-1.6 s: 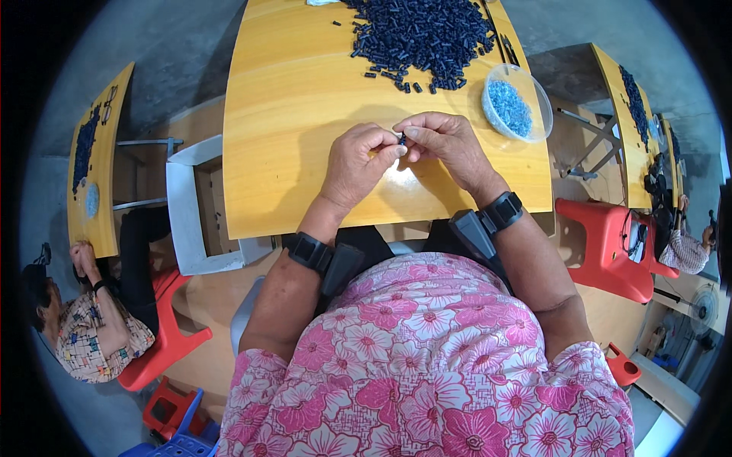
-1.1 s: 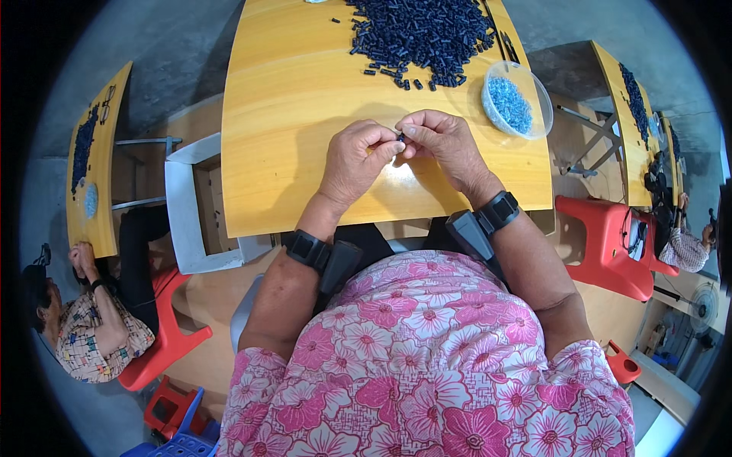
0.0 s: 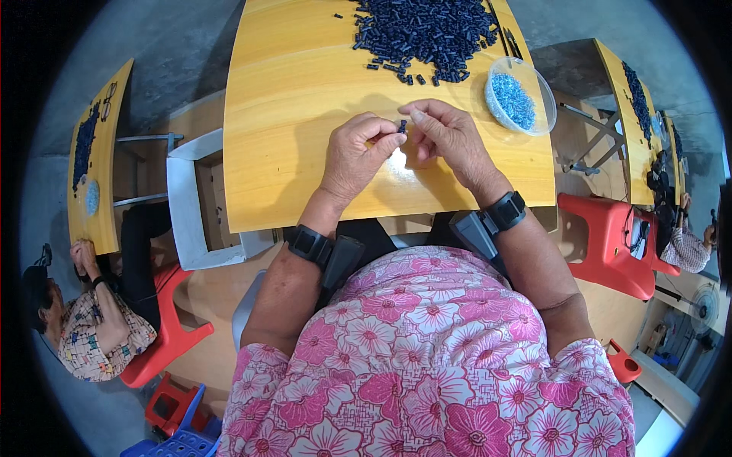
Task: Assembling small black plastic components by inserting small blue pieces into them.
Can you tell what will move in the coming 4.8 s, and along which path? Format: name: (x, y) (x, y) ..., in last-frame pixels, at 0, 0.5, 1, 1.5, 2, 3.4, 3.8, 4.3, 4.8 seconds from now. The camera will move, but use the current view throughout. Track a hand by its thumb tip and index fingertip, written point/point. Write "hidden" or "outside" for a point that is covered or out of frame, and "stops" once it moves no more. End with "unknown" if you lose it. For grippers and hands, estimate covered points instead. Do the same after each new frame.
small black plastic component: (403, 126) (402, 132) (402, 132) (402, 126) (403, 131) (407, 142) (404, 142) (532, 149) hidden
left hand: (400, 139)/(395, 137) (399, 140)/(393, 139) (402, 138)/(398, 137) (401, 136)/(395, 134) (399, 138)/(398, 130) (419, 158)/(410, 129) (418, 157)/(408, 132) (380, 143)/(386, 116) (389, 152)/(399, 129)
right hand: (411, 114)/(402, 121) (405, 123)/(395, 121) (405, 119)/(393, 120) (410, 116)/(403, 144) (409, 123)/(402, 145) (402, 153)/(401, 134) (401, 153)/(399, 136) (528, 155)/(525, 144) (566, 192)/(568, 180)

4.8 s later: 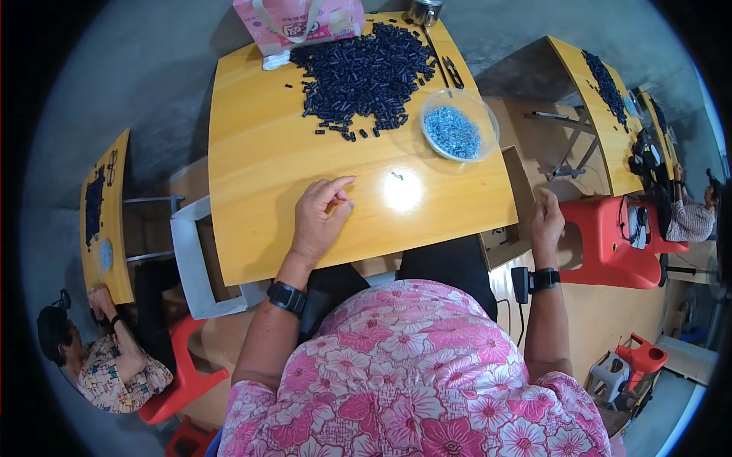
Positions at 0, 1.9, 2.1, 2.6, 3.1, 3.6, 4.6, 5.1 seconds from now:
small black plastic component: (376, 131) (365, 137) (365, 137) (370, 138) (370, 145) (351, 179) (346, 184) (349, 188)
right hand: (539, 204)/(540, 191) (373, 140)/(375, 138) (373, 139)/(377, 139) (379, 141)/(382, 136) (374, 146)/(380, 139) (359, 187)/(361, 182) (352, 194)/(353, 186) (354, 192)/(348, 184)

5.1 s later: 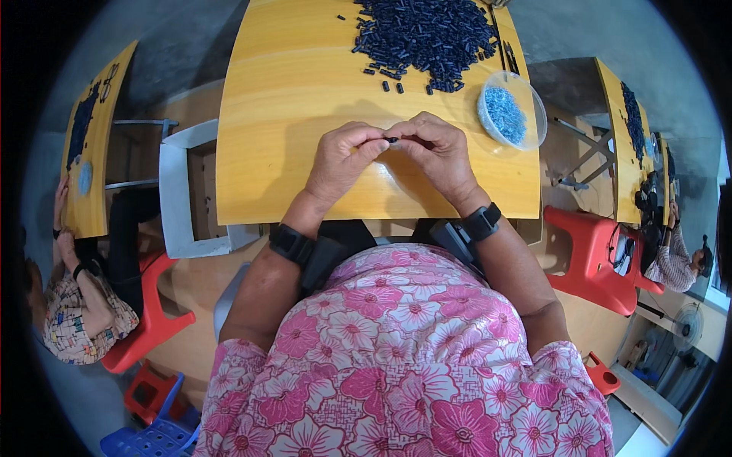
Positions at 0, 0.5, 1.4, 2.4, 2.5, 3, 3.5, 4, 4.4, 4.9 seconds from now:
small translucent blue insert: hidden (439, 138) (439, 138) (439, 138) (439, 138) (439, 138) (439, 138) (429, 141) (421, 143) (401, 145)
right hand: (395, 145)/(390, 135) (398, 165)/(396, 152) (450, 141)/(448, 140) (444, 142)/(442, 140) (443, 143)/(442, 141) (434, 151)/(436, 152) (449, 143)/(449, 146) (441, 144)/(442, 142) (431, 147)/(433, 143) (412, 148)/(407, 141)

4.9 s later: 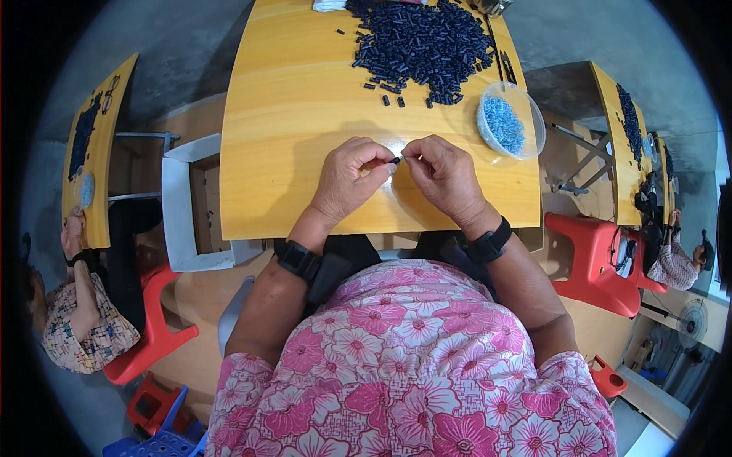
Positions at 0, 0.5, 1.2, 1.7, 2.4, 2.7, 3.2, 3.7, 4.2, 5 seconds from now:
right hand: (413, 162)/(408, 155) (408, 167)/(405, 159) (399, 161)/(393, 147) (393, 168)/(390, 153) (416, 155)/(411, 141) (458, 101)/(451, 95) (454, 93)/(444, 91) (459, 92)/(450, 87) (444, 93)/(440, 93) (441, 95)/(439, 95)

